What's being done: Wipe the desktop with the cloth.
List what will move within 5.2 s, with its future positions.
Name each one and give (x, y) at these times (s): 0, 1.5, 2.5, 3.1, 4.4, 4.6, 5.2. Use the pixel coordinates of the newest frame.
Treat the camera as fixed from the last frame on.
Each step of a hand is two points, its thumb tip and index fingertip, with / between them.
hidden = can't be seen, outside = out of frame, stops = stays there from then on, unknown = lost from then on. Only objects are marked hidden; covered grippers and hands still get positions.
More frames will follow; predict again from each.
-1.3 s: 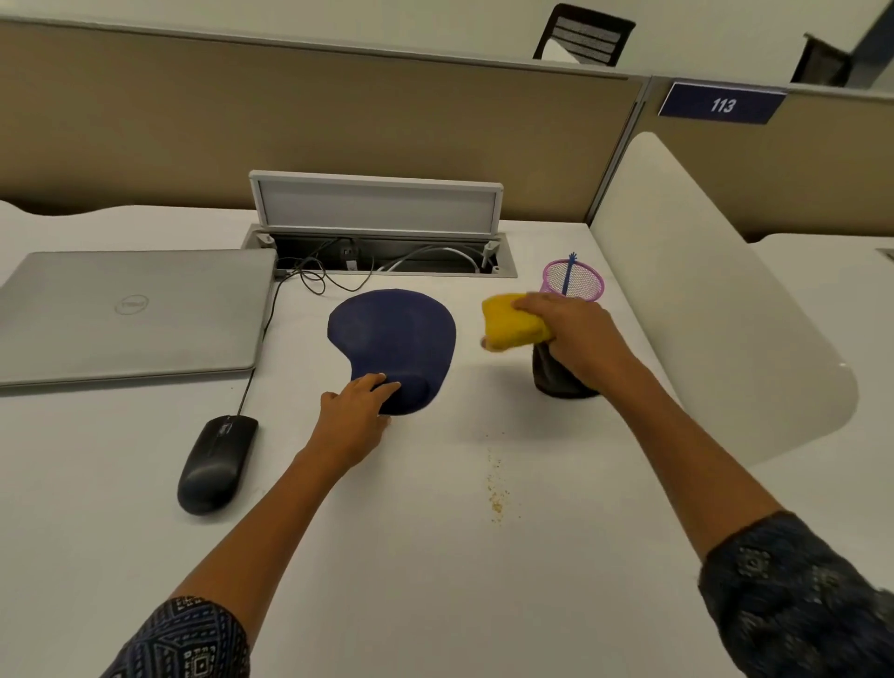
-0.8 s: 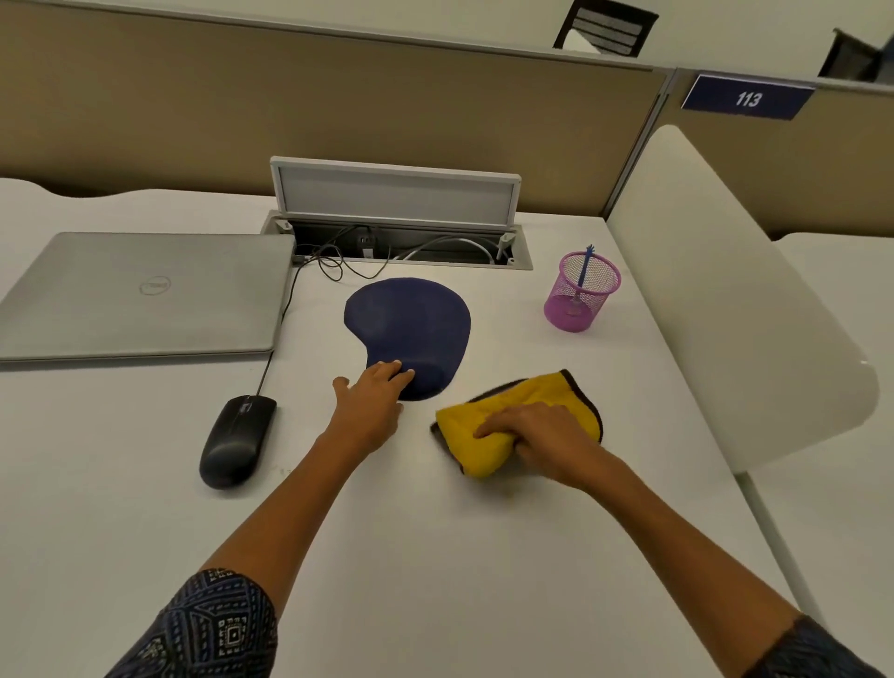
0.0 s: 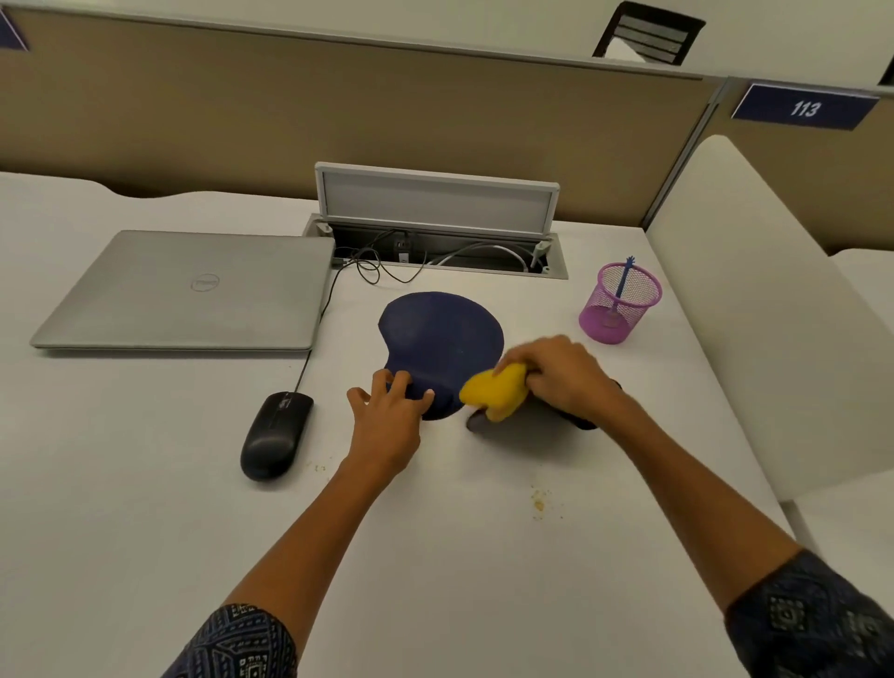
yellow cloth with black edging: (514, 394) (536, 436) (508, 477) (407, 446) (398, 529) (404, 494) (395, 518)
black wired mouse: (277, 435) (277, 435) (282, 425) (269, 386) (286, 418) (286, 420) (311, 416)
left hand: (415, 410)/(431, 381) (421, 397)/(427, 382) (300, 440)/(269, 403) (288, 401)/(228, 365) (305, 439)/(252, 389) (306, 440)/(253, 392) (333, 434)/(277, 390)
right hand: (516, 362)/(493, 352) (531, 445)/(492, 419) (545, 475)/(501, 435) (421, 414)/(397, 383) (427, 523)/(388, 519) (422, 446)/(386, 431) (430, 516)/(383, 507)

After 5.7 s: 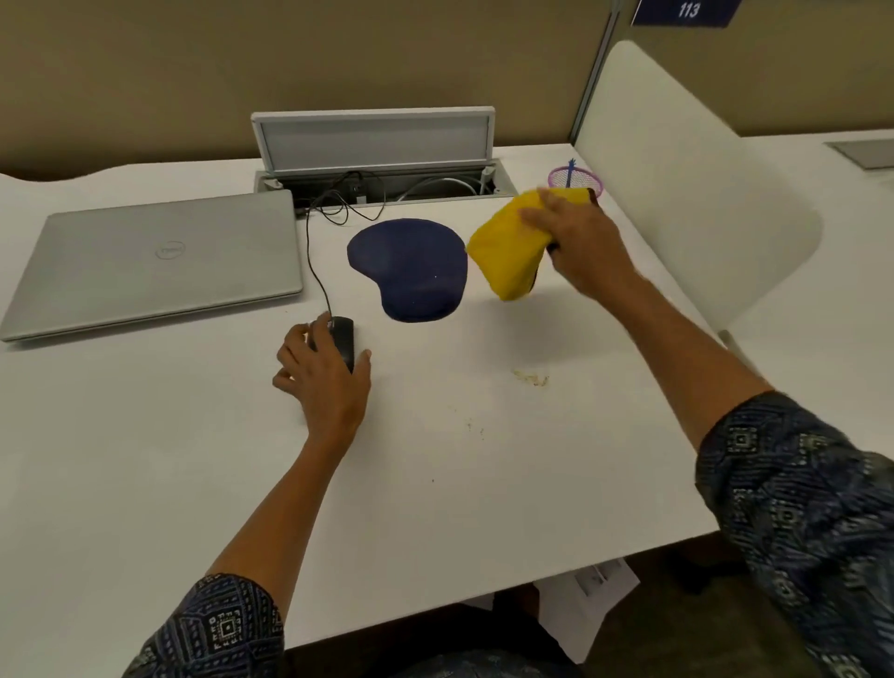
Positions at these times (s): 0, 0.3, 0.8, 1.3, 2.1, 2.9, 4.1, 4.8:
yellow cloth with black edging: (520, 240) (526, 320) (507, 357) (450, 347) (580, 488) (574, 400) (639, 569) (710, 676)
left hand: (365, 350)/(318, 317) (401, 361)/(380, 325) (518, 372)/(469, 307) (438, 382)/(441, 347) (491, 418)/(477, 416) (406, 399)/(400, 372) (517, 483)/(517, 440) (562, 539)/(568, 493)
right hand: (549, 242)/(527, 210) (530, 335)/(520, 311) (528, 335)/(517, 317) (482, 378)/(444, 330) (583, 504)/(521, 492) (537, 415)/(510, 385) (598, 581)/(545, 544) (676, 666)/(621, 629)

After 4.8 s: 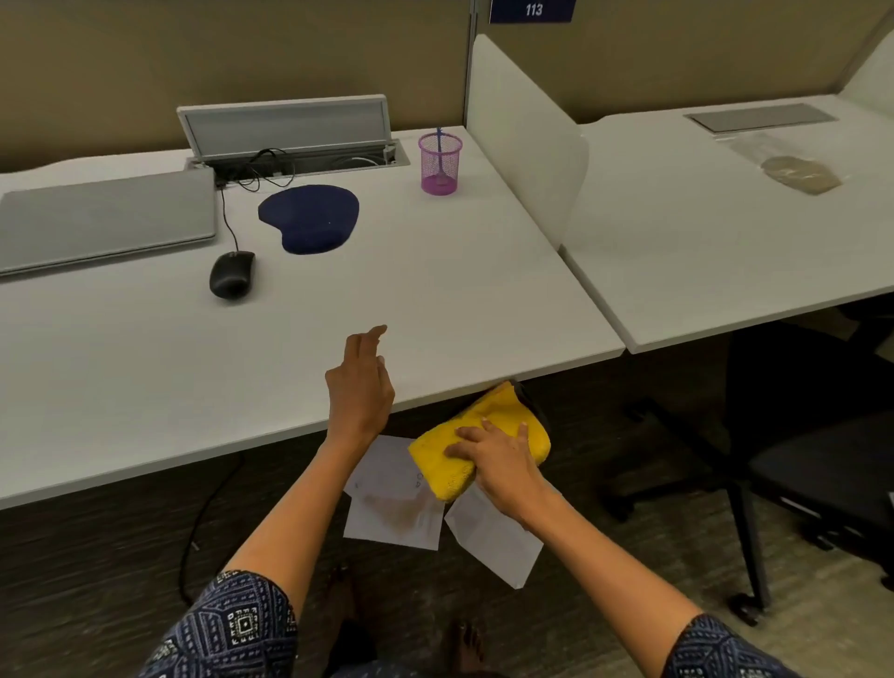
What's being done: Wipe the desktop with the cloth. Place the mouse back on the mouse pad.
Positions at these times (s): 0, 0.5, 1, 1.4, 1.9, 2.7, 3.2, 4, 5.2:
yellow cloth with black edging: (478, 438) (477, 433) (468, 373) (442, 310) (429, 220) (444, 217) stops
black wired mouse: (232, 275) (232, 275) (232, 275) (232, 275) (232, 275) (232, 275) (232, 275) (259, 230) (308, 202)
left hand: (375, 358)/(382, 328) (445, 363)/(445, 353) (446, 363)/(452, 335) (402, 278)/(414, 266) (383, 200)/(395, 179) (414, 236)/(428, 203) (316, 239)/(303, 215) (278, 221)/(242, 229) (327, 190)/(291, 196)
right hand: (480, 459)/(444, 442) (480, 419)/(454, 400) (461, 365)/(450, 342) (456, 323)/(456, 302) (446, 218)/(436, 196) (474, 240)/(449, 202) (379, 220)/(362, 216) (302, 253)/(298, 257) (325, 219)/(323, 213)

